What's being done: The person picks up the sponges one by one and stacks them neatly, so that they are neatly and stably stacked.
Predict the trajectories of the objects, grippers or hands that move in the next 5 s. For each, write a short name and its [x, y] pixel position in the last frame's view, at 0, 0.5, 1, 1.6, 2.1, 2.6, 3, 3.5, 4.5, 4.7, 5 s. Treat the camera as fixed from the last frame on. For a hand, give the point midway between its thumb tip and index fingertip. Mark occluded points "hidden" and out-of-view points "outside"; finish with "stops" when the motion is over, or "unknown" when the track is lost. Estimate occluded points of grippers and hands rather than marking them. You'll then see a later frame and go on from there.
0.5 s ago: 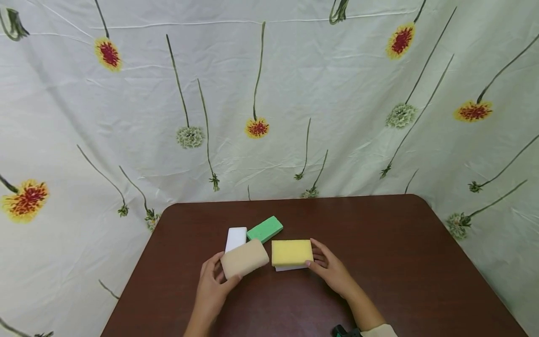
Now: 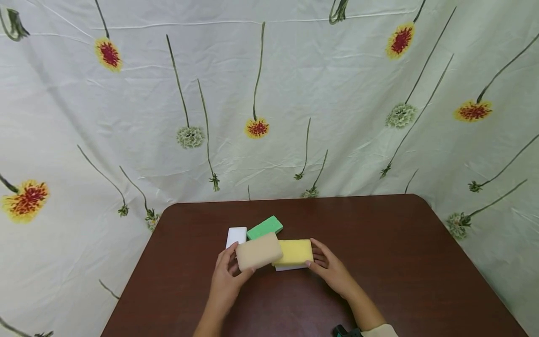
beige sponge: [259, 252] [273, 245] [281, 245] [290, 246] stops
left hand: [236, 253] [250, 246] [257, 244] [267, 245] [268, 245] [268, 246] [269, 246] [270, 248] [258, 236] [252, 236] [247, 242]

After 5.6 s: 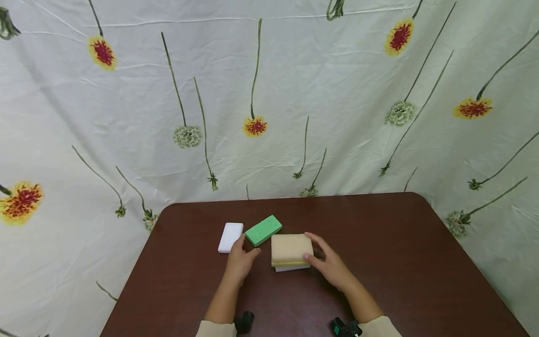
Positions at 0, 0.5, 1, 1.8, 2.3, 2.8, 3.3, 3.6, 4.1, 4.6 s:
green sponge: [264, 230] [264, 230] [266, 229] [266, 230] [267, 231] [266, 228] [269, 226] [273, 228] [284, 237] [292, 241]
left hand: [241, 240] [242, 238] [244, 235] [245, 237] [245, 236] [243, 234] [244, 232] [247, 232] [257, 236] [265, 240]

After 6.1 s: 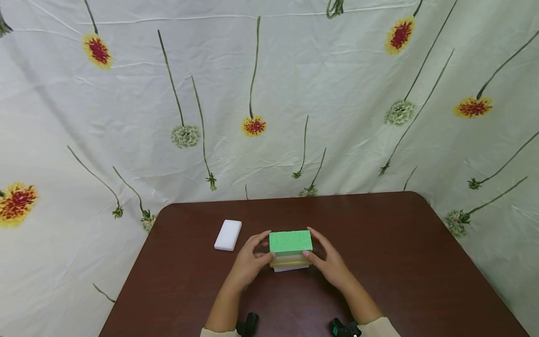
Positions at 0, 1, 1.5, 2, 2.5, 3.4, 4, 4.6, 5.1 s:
left hand: [263, 241] [262, 240] [242, 228] [226, 227] [218, 232] [211, 242] stops

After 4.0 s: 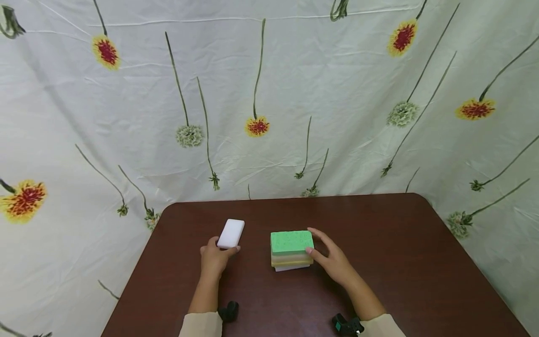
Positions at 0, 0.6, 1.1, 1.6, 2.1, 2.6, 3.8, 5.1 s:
small white sponge: [231, 234] [231, 234] [230, 232] [230, 232] [235, 231] [240, 228] [270, 228] [290, 237]
left hand: [217, 242] [215, 243] [215, 242] [215, 242] [217, 243] [221, 239] [246, 234] [263, 236]

